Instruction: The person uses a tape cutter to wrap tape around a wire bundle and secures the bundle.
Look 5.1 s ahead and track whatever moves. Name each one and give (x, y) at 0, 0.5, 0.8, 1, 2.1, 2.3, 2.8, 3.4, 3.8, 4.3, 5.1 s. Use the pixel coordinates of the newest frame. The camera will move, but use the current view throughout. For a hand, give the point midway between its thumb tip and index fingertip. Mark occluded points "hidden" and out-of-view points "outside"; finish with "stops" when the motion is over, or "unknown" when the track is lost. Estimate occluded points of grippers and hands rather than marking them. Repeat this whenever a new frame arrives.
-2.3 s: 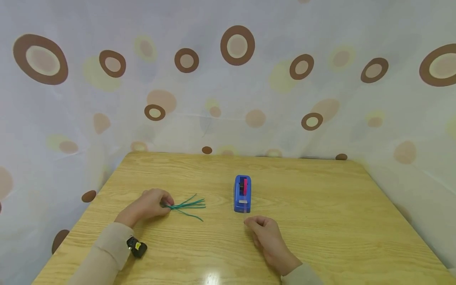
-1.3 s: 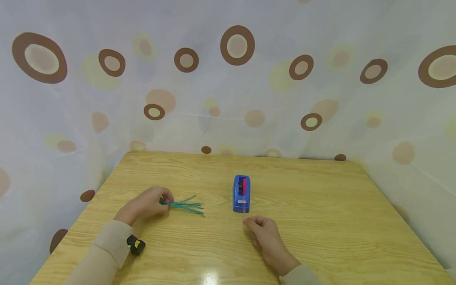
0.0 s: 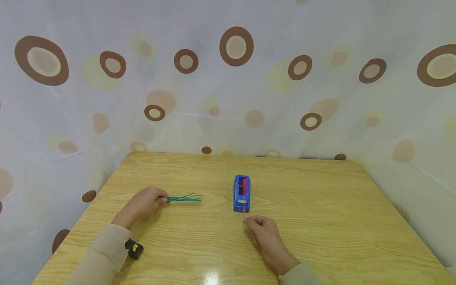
green wire bundle: (176, 199) (178, 202) (180, 201) (183, 202) (193, 207) (195, 207) (203, 208) (209, 209) (211, 208) (216, 208) (225, 209)
left hand: (175, 200) (177, 199) (180, 199) (182, 200) (191, 202) (194, 203) (201, 204) (207, 205) (209, 205) (214, 205) (222, 206)

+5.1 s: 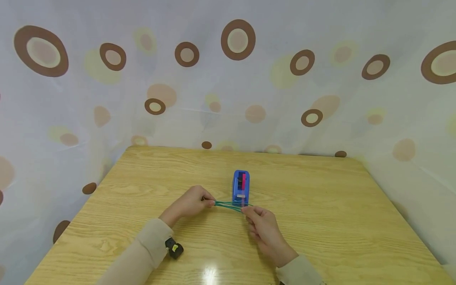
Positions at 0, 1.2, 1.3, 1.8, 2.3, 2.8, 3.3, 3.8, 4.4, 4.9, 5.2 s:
green wire bundle: (224, 204) (237, 205) (238, 205) (243, 205) (246, 206) (248, 207) (249, 206) stops
left hand: (221, 201) (233, 203) (234, 203) (237, 205) (241, 206) (242, 206) (242, 206) (242, 206) (244, 205) stops

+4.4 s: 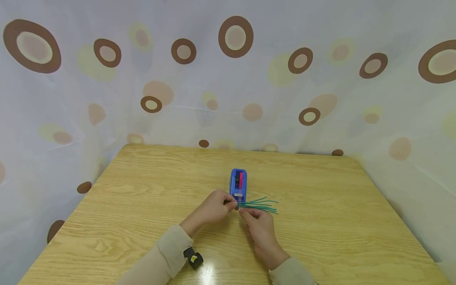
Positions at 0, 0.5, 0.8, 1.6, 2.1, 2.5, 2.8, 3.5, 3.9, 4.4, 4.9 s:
right hand: (245, 207) (245, 207) (246, 206) (245, 207) (246, 210) (251, 201) (256, 185) (255, 179) (254, 179) (251, 185) (248, 196)

